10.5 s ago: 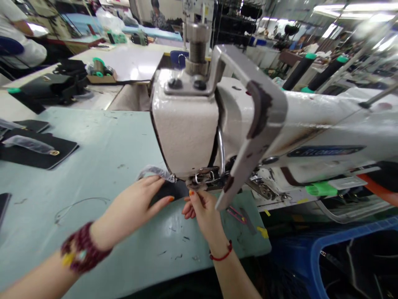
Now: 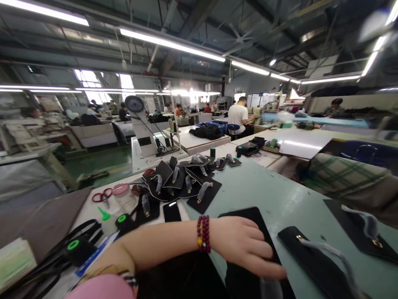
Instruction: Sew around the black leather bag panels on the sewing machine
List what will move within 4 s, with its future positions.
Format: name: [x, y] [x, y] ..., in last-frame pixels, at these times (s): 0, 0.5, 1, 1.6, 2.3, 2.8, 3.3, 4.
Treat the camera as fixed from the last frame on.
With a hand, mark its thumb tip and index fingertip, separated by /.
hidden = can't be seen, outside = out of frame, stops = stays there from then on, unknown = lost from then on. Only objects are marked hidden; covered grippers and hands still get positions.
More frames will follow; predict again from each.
black leather panel with wrapped handle: [255, 257] [298, 248] [322, 295] [333, 271] [339, 268] [341, 271] [333, 265] [338, 264]
left hand: [266, 278]/[279, 276] [290, 264]/[292, 226] outside/[315, 289] [337, 283]/[329, 281] [352, 288]/[340, 276] [348, 297]/outside outside unknown

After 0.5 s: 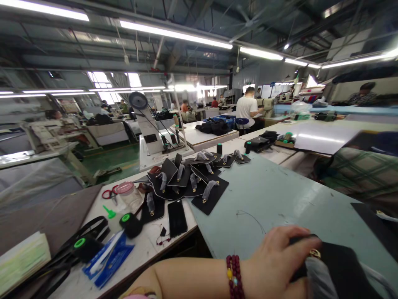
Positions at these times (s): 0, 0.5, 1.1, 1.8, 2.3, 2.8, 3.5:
black leather panel with wrapped handle: [325, 272] outside outside [380, 297] outside [369, 291] [378, 292]
left hand: [314, 292]/[315, 242] outside outside outside outside outside unknown

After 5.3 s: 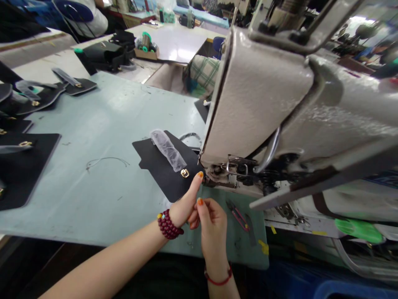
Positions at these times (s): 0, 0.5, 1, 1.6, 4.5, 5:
black leather panel with wrapped handle: hidden [167, 170] [171, 169] [169, 179] hidden hidden
right hand: [199, 199]/[195, 214] [211, 193]/[205, 201] [198, 178]/[197, 198] [201, 181]/[201, 199] unknown

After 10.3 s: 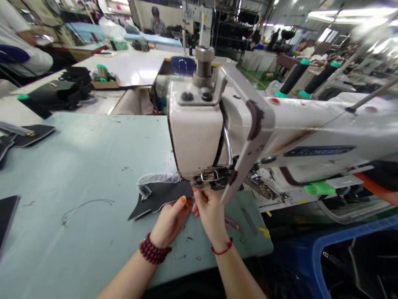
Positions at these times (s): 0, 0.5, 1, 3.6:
black leather panel with wrapped handle: [162, 196] [158, 194] [158, 199] [164, 215]
left hand: [187, 198]/[193, 201] [186, 191]/[181, 208] [189, 192]/[184, 207] unknown
right hand: [194, 187]/[194, 205] [194, 190]/[192, 207] [195, 191]/[193, 204] [196, 196]/[186, 200]

